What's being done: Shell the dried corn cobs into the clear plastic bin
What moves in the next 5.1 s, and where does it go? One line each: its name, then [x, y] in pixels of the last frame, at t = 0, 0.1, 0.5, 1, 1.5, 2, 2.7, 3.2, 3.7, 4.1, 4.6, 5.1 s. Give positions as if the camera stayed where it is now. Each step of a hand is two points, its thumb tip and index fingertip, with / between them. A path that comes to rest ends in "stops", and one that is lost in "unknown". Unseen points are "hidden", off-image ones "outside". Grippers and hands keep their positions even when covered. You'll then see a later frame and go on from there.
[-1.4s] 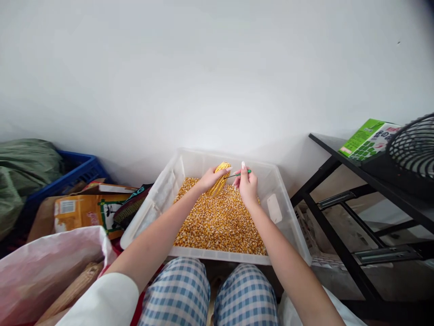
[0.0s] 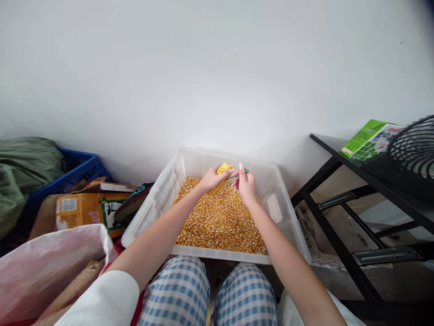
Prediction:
yellow dried corn cob: [219, 179] [220, 179] [219, 179] [220, 180] [220, 179] [219, 179] [219, 181] [218, 182] [211, 177] [208, 184] [209, 179] [201, 185]
green-handled screwdriver: [239, 173] [240, 173] [239, 173] [243, 172] [242, 171] [241, 171] [240, 174] [240, 174] [230, 176] [224, 187] stops
left hand: [232, 172]/[231, 174] [232, 171]/[231, 173] [232, 172]/[232, 173] [230, 169]/[229, 174] [227, 167]/[226, 174] [226, 166]/[226, 174] [227, 168]/[227, 175] [228, 171]/[227, 177] [221, 172]/[217, 173] [221, 176]/[218, 180] [220, 179]/[214, 180] [211, 171]/[210, 180]
right hand: [242, 167]/[236, 175] [242, 167]/[236, 175] [241, 168]/[235, 175] [250, 166]/[242, 173] [249, 166]/[241, 171] [247, 167]/[240, 171] [245, 170]/[237, 173] [245, 169]/[237, 175] [235, 172]/[229, 177] [224, 187]/[224, 193] stops

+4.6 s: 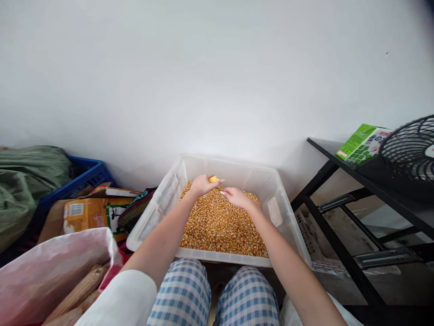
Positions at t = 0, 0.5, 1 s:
yellow dried corn cob: [210, 183] [202, 189] [208, 190]
left hand: [220, 183]/[214, 184] [212, 175]/[211, 184] [221, 176]/[219, 185]

